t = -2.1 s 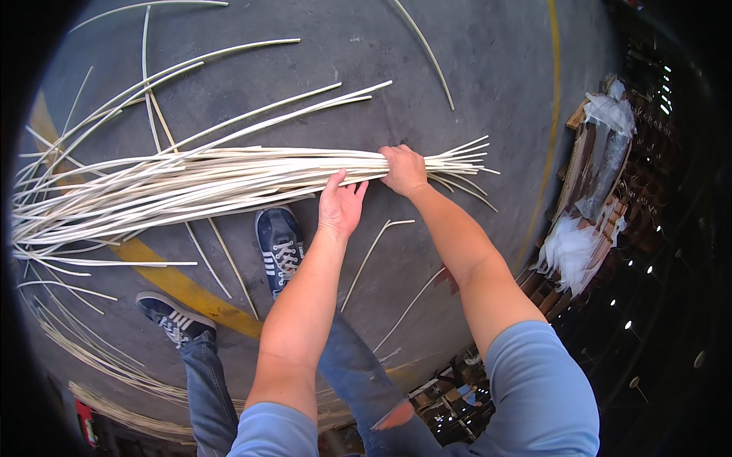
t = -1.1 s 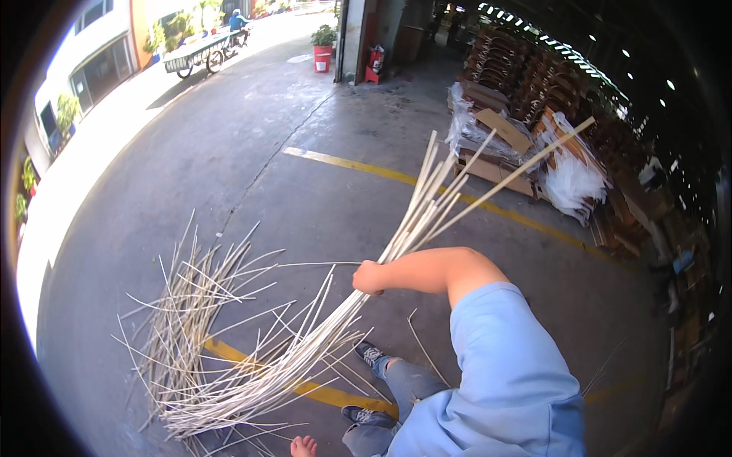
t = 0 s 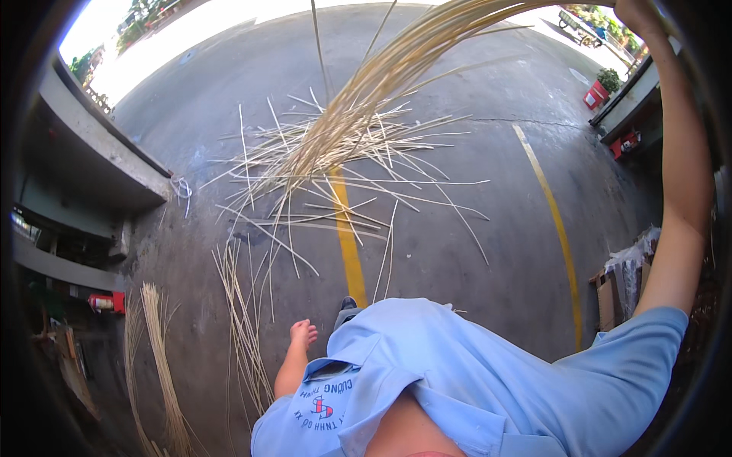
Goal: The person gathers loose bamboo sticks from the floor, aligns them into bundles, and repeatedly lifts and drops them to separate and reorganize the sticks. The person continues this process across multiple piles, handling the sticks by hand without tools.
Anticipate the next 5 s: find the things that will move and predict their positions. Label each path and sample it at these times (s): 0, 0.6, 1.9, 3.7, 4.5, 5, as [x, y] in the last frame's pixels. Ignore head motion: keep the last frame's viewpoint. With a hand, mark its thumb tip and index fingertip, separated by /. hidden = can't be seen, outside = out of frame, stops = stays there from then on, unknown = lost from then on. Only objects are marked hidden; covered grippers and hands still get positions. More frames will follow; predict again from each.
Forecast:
bundle of long bamboo sticks: [372, 82] [524, 67] [593, 204] [521, 262] [494, 274] [477, 304]
small bunch of bamboo sticks: hidden hidden [490, 100] [507, 191] hidden hidden
left hand: [309, 312]/[310, 315] [321, 200]/[294, 177] [526, 114]/[513, 70] [550, 177]/[541, 180] [407, 228]/[378, 192] [448, 424]/[439, 414]
right hand: [604, 9]/[613, 1] [663, 57]/[658, 55] [693, 233]/[697, 232] unknown

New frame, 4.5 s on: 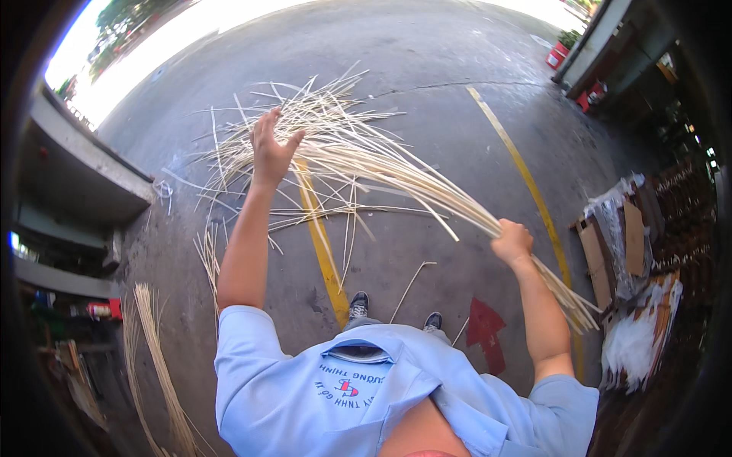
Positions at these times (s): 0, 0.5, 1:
bundle of long bamboo sticks: [417, 185] [415, 226] [471, 211]
left hand: [304, 132]/[279, 109] [409, 363]/[398, 352] [411, 413]/[409, 412]
right hand: [499, 240]/[498, 236] [491, 277]/[491, 274] [530, 258]/[532, 257]

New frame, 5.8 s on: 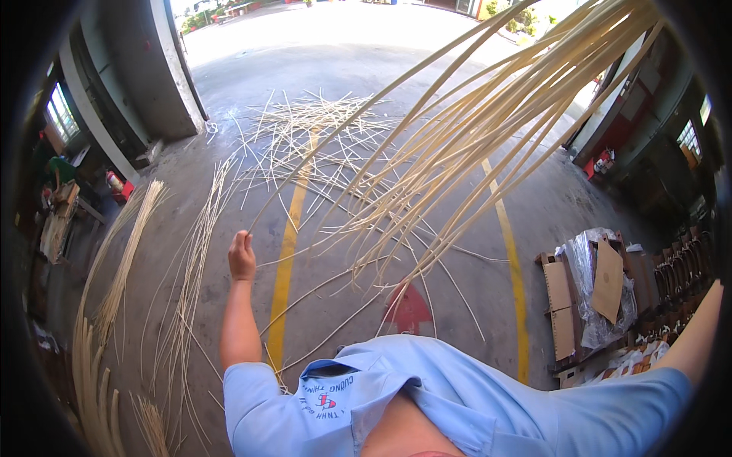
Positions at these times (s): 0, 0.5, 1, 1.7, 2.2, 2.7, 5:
bundle of long bamboo sticks: hidden hidden [551, 94] [515, 47] [532, 68] [417, 116] [156, 144]
left hand: [248, 230]/[246, 231] [326, 243]/[321, 236] [390, 215]/[387, 220] [481, 160]/[453, 81] [500, 138]/[495, 134] [473, 17]/[448, 21] [151, 121]/[147, 125]

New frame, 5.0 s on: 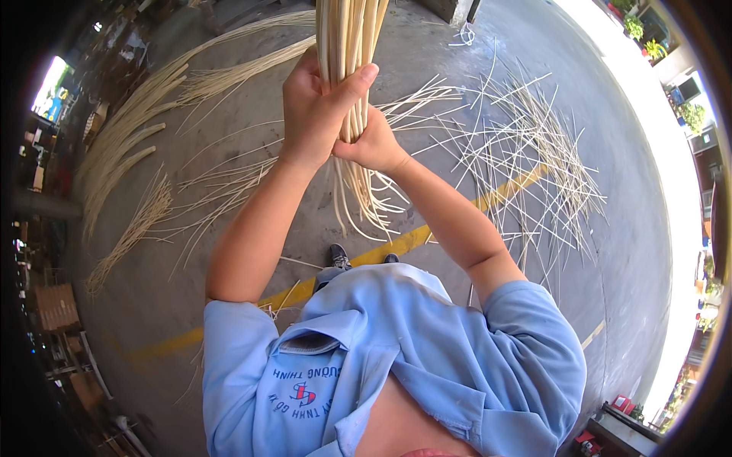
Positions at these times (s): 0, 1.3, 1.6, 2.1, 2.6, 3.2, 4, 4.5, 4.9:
bundle of long bamboo sticks: [350, 114] [367, 101] [358, 105] [350, 106] [356, 98] [364, 92] [367, 84] [370, 81] [379, 73]
left hand: [372, 69]/[358, 53] [380, 130]/[352, 62] [381, 139]/[349, 76] [375, 141]/[361, 102] [388, 127]/[366, 70] [391, 122]/[376, 78] [395, 111]/[382, 78] [401, 109]/[386, 61] [402, 112]/[385, 65]
right hand: [327, 145]/[325, 103] [353, 116]/[352, 80] [351, 116]/[362, 47] [324, 126]/[330, 60] [343, 104]/[361, 13] [336, 102]/[335, 30] [351, 70]/[351, 32] [348, 93]/[348, 42] [345, 83]/[355, 43]

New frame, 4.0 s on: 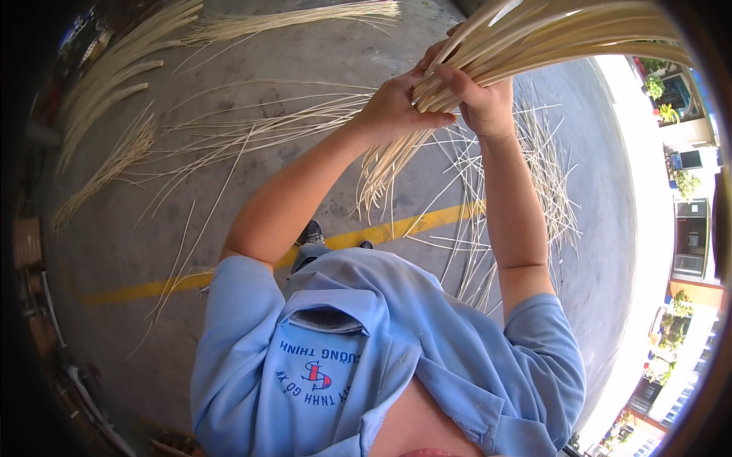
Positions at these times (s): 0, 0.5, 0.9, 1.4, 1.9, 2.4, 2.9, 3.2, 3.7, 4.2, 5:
bundle of long bamboo sticks: [440, 89] [443, 86] [447, 79] [446, 93] [357, 46] [398, 44] outside outside outside outside outside
single bamboo stick: hidden hidden hidden hidden [277, 145] [317, 152] [302, 35] [408, 80] hidden hidden hidden
left hand: [456, 126]/[447, 85] [459, 124]/[455, 70] [454, 125]/[448, 71] [411, 107]/[417, 103] [363, 109]/[376, 93] [302, 133]/[304, 133] [300, 25]/[308, 35] [403, 72]/[405, 82] outside outside outside
right hand: [444, 75]/[448, 32] [432, 97]/[441, 40] [420, 80]/[440, 42] [494, 71]/[504, 55] [443, 41]/[457, 37] [506, 24]/[521, 26] unknown

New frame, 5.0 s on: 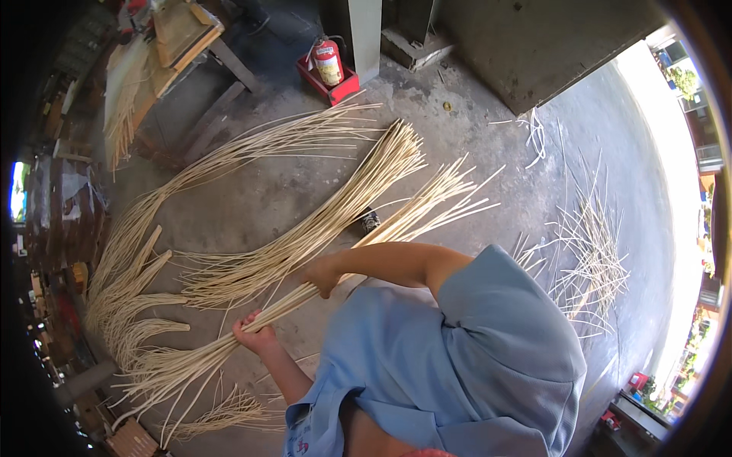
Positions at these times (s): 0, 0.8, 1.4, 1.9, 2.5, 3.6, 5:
bundle of long bamboo sticks: [315, 286] [256, 231] [232, 255] [289, 221] [336, 193] [372, 203] [372, 203]
left hand: [231, 315]/[239, 323] [193, 287]/[199, 289] [234, 280]/[241, 281] [340, 268]/[337, 275] [353, 281]/[346, 280] [338, 231]/[336, 232] [567, 320]/[564, 315]
right hand: [328, 296]/[303, 284] [386, 221]/[373, 207] [395, 218]/[393, 210] [391, 208]/[391, 207] [376, 217]/[373, 216] [461, 329]/[463, 332] [458, 334]/[453, 327]

